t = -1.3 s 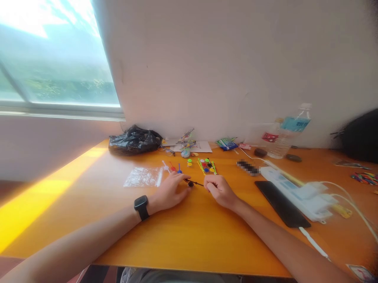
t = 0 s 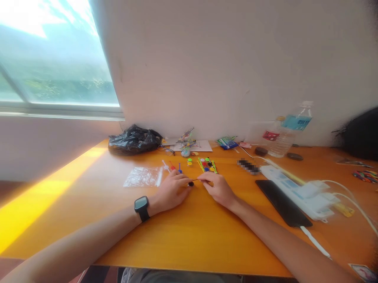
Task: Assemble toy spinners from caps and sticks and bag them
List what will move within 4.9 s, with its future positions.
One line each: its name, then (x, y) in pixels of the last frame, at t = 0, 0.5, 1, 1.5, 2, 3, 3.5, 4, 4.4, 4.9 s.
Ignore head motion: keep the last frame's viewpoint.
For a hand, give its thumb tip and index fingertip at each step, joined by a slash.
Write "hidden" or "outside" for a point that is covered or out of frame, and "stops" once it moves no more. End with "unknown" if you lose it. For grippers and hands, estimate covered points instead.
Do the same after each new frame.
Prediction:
black stick: (194, 181) (196, 183) (191, 188) (190, 188) (191, 189) (192, 191) (198, 189) (194, 192) (192, 189) (189, 188)
black cap: (191, 184) (191, 185) (192, 190) (193, 192) (193, 192) (193, 193) (194, 192) (194, 192) (192, 190) (187, 189)
left hand: (190, 187)/(194, 184) (190, 188)/(195, 187) (191, 190)/(194, 192) (191, 190)/(193, 191) (191, 191)/(190, 194) (191, 192)/(187, 197) (193, 187)/(194, 182) (193, 188)/(195, 182) (194, 193)/(198, 188) (190, 190)/(189, 190)
right hand: (203, 180)/(197, 181) (202, 186)/(200, 187) (197, 188)/(197, 190) (197, 191)/(196, 193) (197, 191)/(197, 193) (196, 192)/(197, 194) (200, 177)/(197, 180) (203, 181)/(202, 174) (204, 181)/(205, 183) (204, 182)/(206, 183)

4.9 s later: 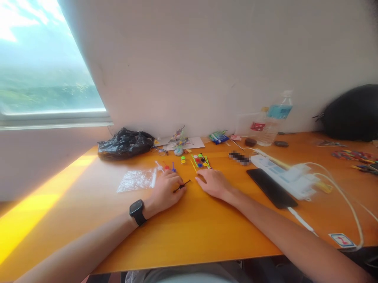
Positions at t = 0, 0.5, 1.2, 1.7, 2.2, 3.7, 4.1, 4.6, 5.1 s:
black stick: (182, 186) (182, 181) (182, 175) (180, 172) (180, 171) (178, 172) (180, 174) stops
yellow stick: (193, 165) (193, 169) (193, 169) (192, 168) (190, 170) (187, 174) (190, 165) (187, 172) (186, 172)
right hand: (197, 177)/(199, 179) (198, 177)/(197, 180) (200, 175)/(196, 176) (197, 178)/(195, 180) (200, 176)/(194, 176) (203, 179)/(195, 180) (201, 177)/(193, 176) (198, 179)/(194, 183) (197, 179)/(193, 183)

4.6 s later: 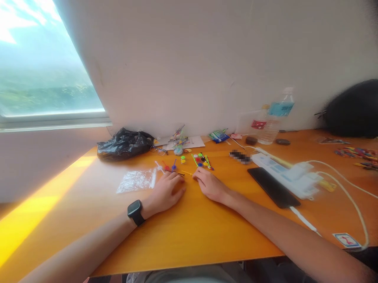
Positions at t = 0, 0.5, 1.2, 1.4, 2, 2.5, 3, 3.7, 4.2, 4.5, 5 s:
yellow stick: (187, 172) (186, 172) (189, 170) (189, 170) (190, 170) (190, 170) (190, 170) (190, 171) (190, 165) (186, 170) (188, 163)
right hand: (198, 179)/(194, 183) (197, 179)/(193, 183) (197, 180)/(192, 183) (196, 181)/(192, 183) (195, 182)/(192, 183) (195, 181)/(192, 183) (195, 181)/(192, 183) (195, 181)/(192, 183) (198, 175)/(193, 177) (198, 173)/(191, 175) (194, 175)/(190, 172)

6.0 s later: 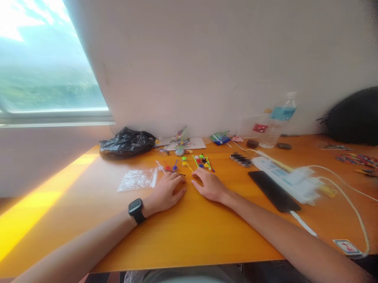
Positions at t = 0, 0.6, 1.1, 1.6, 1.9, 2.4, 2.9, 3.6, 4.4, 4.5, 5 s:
right hand: (194, 181)/(192, 178) (194, 180)/(196, 182) (194, 180)/(196, 182) (194, 180)/(197, 183) (194, 181)/(197, 183) (193, 182)/(196, 184) (194, 183)/(195, 185) (194, 184)/(195, 186) (195, 178)/(196, 181) stops

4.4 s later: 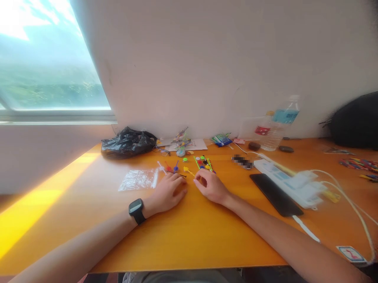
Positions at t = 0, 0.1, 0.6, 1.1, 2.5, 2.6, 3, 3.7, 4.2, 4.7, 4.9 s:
yellow stick: (191, 173) (190, 167) (191, 173) (188, 173) (187, 175) (187, 173) (189, 175) (191, 182) (190, 184) stops
yellow cap: (185, 169) (185, 169) (185, 169) (185, 169) (184, 176) (184, 177) (188, 187) stops
left hand: (185, 189)/(187, 186) (185, 190)/(187, 186) (185, 189)/(188, 186) (184, 189)/(189, 181) (183, 187)/(185, 177) (183, 188)/(185, 179) (188, 189)/(189, 183) (185, 184)/(187, 187) (186, 186)/(188, 188) stops
right hand: (196, 180)/(198, 182) (197, 177)/(197, 180) (200, 181)/(197, 182) (201, 179)/(197, 180) (199, 183)/(196, 185) (200, 182)/(195, 183) (198, 179)/(192, 177) (195, 182)/(194, 184) (194, 186)/(193, 187) stops

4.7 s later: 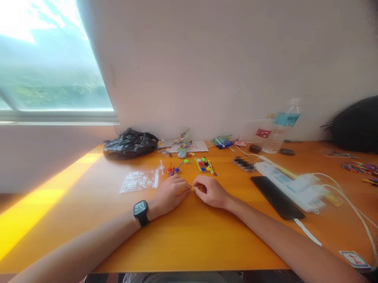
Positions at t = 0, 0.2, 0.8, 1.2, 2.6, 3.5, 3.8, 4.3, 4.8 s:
yellow stick: (192, 187) (192, 187) (191, 189) (192, 186) (177, 174) stops
yellow cap: (191, 190) (191, 190) (190, 190) (191, 188) (179, 176) stops
green cap: (187, 161) (187, 161) (187, 161) (187, 161) (187, 161) (187, 161) (187, 163) (187, 165) (194, 190)
left hand: (190, 188)/(191, 191) (190, 188)/(190, 191) (189, 192)/(190, 194) (191, 197)/(190, 194) (185, 188)/(193, 191) (187, 202)/(196, 205) (187, 202)/(195, 205) (188, 201)/(195, 205) (188, 197)/(197, 191)
right hand: (197, 189)/(195, 190) (196, 189)/(195, 191) (195, 187)/(196, 190) (196, 185)/(197, 187) (193, 195)/(194, 197) (194, 182)/(188, 180) (188, 172)/(183, 159) (191, 174)/(187, 161) (198, 176)/(194, 172)

